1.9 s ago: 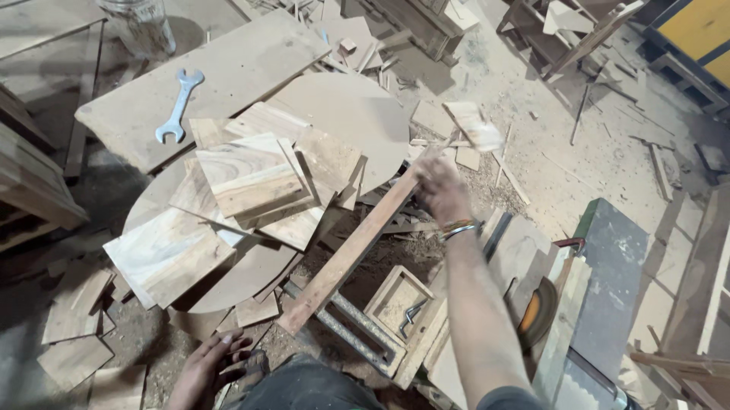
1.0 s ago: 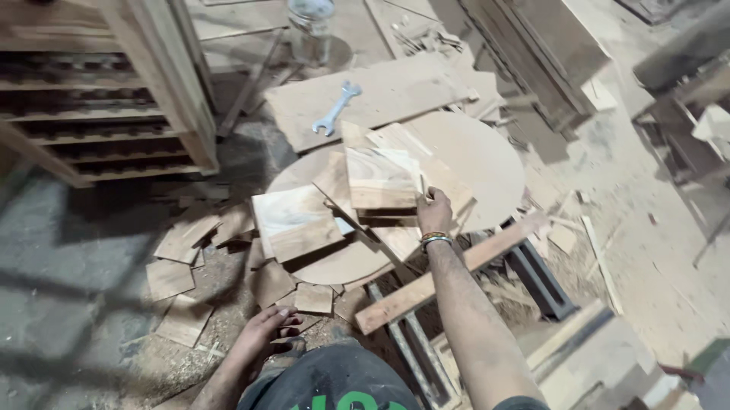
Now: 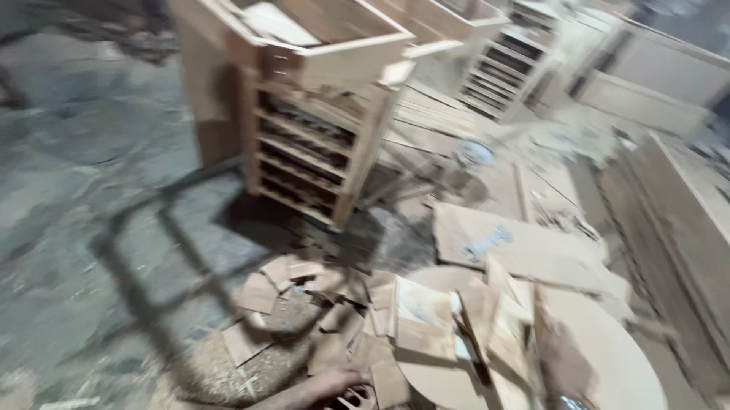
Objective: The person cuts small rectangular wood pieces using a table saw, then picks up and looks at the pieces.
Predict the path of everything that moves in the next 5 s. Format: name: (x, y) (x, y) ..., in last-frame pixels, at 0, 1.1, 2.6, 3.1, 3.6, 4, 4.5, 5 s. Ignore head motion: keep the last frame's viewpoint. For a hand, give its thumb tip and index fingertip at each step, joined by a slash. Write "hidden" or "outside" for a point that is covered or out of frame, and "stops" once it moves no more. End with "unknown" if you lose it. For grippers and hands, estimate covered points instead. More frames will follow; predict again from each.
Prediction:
square pale wooden board with dark grain: (510, 325) outside outside outside outside outside outside outside
left hand: (365, 380)/(367, 389) outside outside outside outside outside outside outside
right hand: (515, 328)/(514, 311) outside outside outside outside outside outside outside

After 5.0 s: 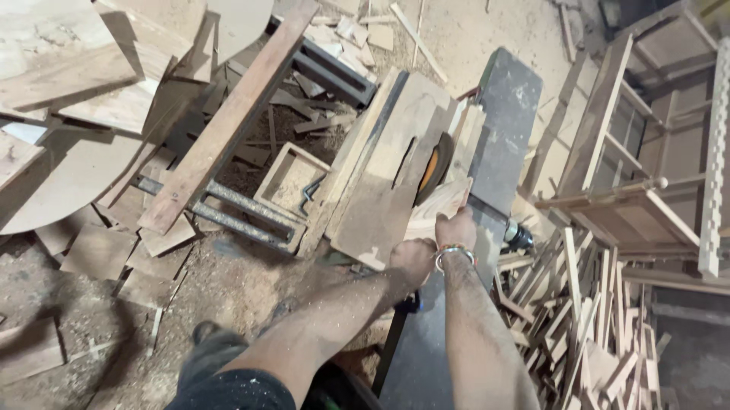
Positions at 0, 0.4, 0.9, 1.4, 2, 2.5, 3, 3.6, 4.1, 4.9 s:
square pale wooden board with dark grain: (440, 208) (441, 208) (443, 203) (445, 197) stops
left hand: (427, 258)/(425, 252) (431, 252)/(429, 249) (432, 248)/(430, 245) (434, 243)/(431, 239) (435, 239)/(433, 236) (437, 235)/(434, 232) (439, 234)/(435, 230) (441, 230)/(439, 229) (429, 234)/(432, 235) (186, 182)/(169, 183)
right hand: (440, 218)/(461, 217) (443, 214)/(462, 212) (445, 207)/(466, 206) (447, 202)/(467, 202) (448, 197)/(468, 197) (449, 194)/(470, 195) (450, 193)/(472, 194) stops

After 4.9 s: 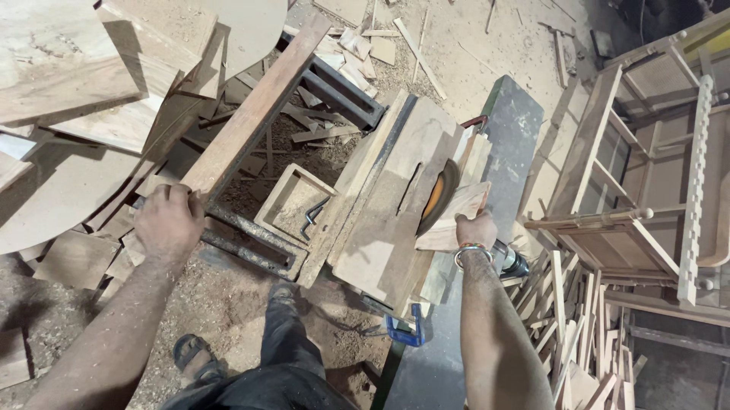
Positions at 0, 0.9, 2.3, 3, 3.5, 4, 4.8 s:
square pale wooden board with dark grain: (454, 216) (461, 191) (405, 314) (358, 358) (382, 364) (425, 290) (441, 258)
left hand: (198, 195)/(180, 194) (196, 196)/(176, 192) (199, 194)/(189, 191) (342, 338)/(335, 324) (381, 365)/(415, 357) (405, 344)/(401, 319) (425, 287)/(419, 288)
right hand: (458, 215)/(478, 215) (463, 191)/(483, 189) (410, 318)/(434, 310) outside (390, 364)/(399, 367) (429, 310)/(441, 314) (442, 273)/(457, 277)

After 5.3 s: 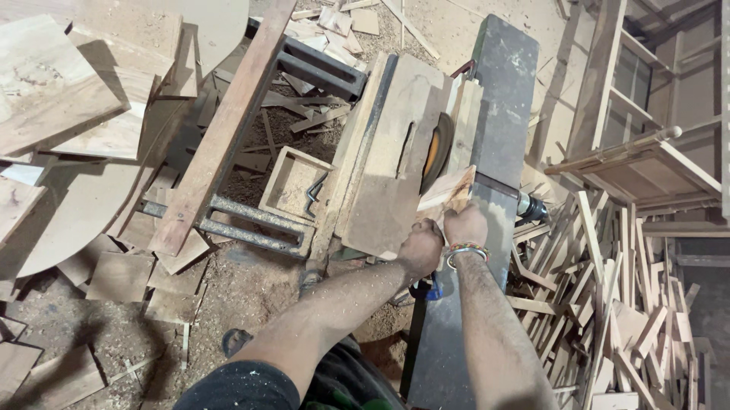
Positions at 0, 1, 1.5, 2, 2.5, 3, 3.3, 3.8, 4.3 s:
square pale wooden board with dark grain: (446, 197) (450, 175) (450, 170) (450, 169) (451, 166) (452, 162) stops
left hand: (431, 242)/(430, 229) (438, 209)/(433, 207) (439, 200)/(434, 201) (441, 217)/(438, 214) (442, 215)/(438, 213) (444, 212)/(441, 207) (443, 207)/(442, 204) (443, 203)/(442, 202) (446, 200)/(444, 197)
right hand: (451, 209)/(465, 211) (455, 186)/(468, 187) (456, 180)/(469, 180) (456, 176)/(471, 177) (458, 172)/(471, 172) (461, 168)/(475, 170) (462, 167)/(476, 169) stops

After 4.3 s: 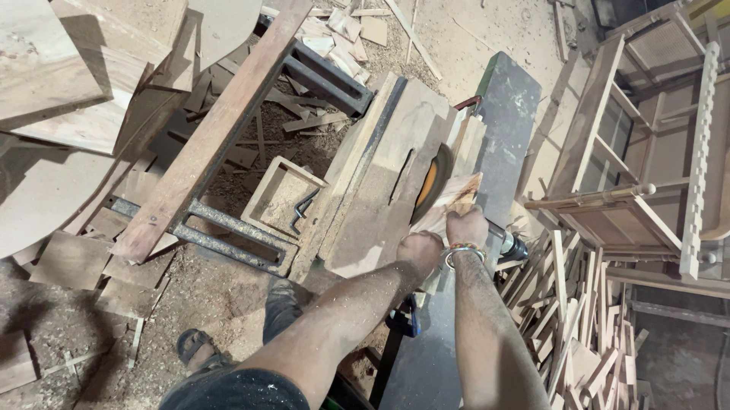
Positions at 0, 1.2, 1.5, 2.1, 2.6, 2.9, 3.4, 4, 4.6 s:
square pale wooden board with dark grain: (445, 205) (451, 203) (451, 203) (444, 207) (447, 189) (453, 175) (456, 163) (454, 170) (429, 221)
left hand: (432, 246)/(429, 242) (433, 244)/(428, 246) (438, 256)/(432, 258) (152, 190)/(137, 185) (156, 197)/(136, 191) (157, 195)/(136, 191) (157, 197)/(133, 195) (156, 197)/(135, 196) (155, 191)/(136, 192)
right hand: (453, 212)/(467, 215) (455, 209)/(470, 212) (456, 206)/(469, 210) (452, 205)/(465, 206) (453, 189)/(469, 190) (455, 175)/(473, 175) (454, 163)/(471, 164) (452, 169)/(469, 169) (434, 220)/(452, 220)

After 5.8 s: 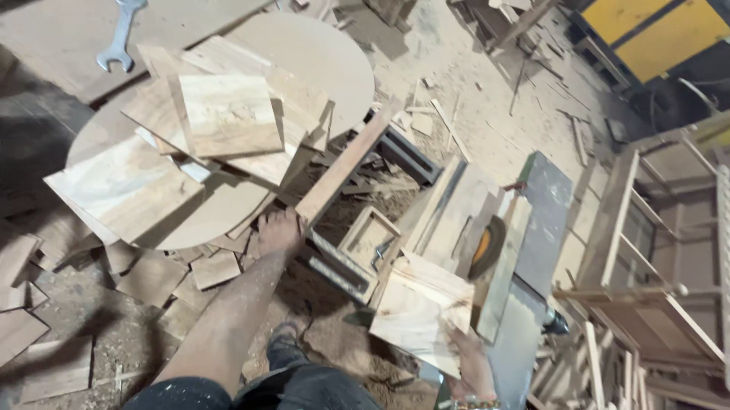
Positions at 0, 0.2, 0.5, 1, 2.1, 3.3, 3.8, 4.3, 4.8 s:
square pale wooden board with dark grain: (422, 311) (409, 267) (406, 234) (404, 227) (384, 211) (343, 198) (367, 180) hidden hidden
left hand: (303, 219)/(291, 217) (302, 222)/(288, 221) (299, 222)/(285, 223) (303, 219)/(285, 213) (305, 218)/(288, 211) (324, 194)/(341, 211) (296, 211)/(308, 227) (154, 260)/(179, 267) (166, 244)/(182, 253)
right hand: (451, 324)/(448, 317) (434, 282)/(425, 278) (422, 249)/(410, 248) (416, 243)/(407, 242) (398, 230)/(405, 220) (360, 222)/(361, 209) (401, 194)/(397, 183) (180, 147)/(172, 143) (214, 196)/(211, 197)

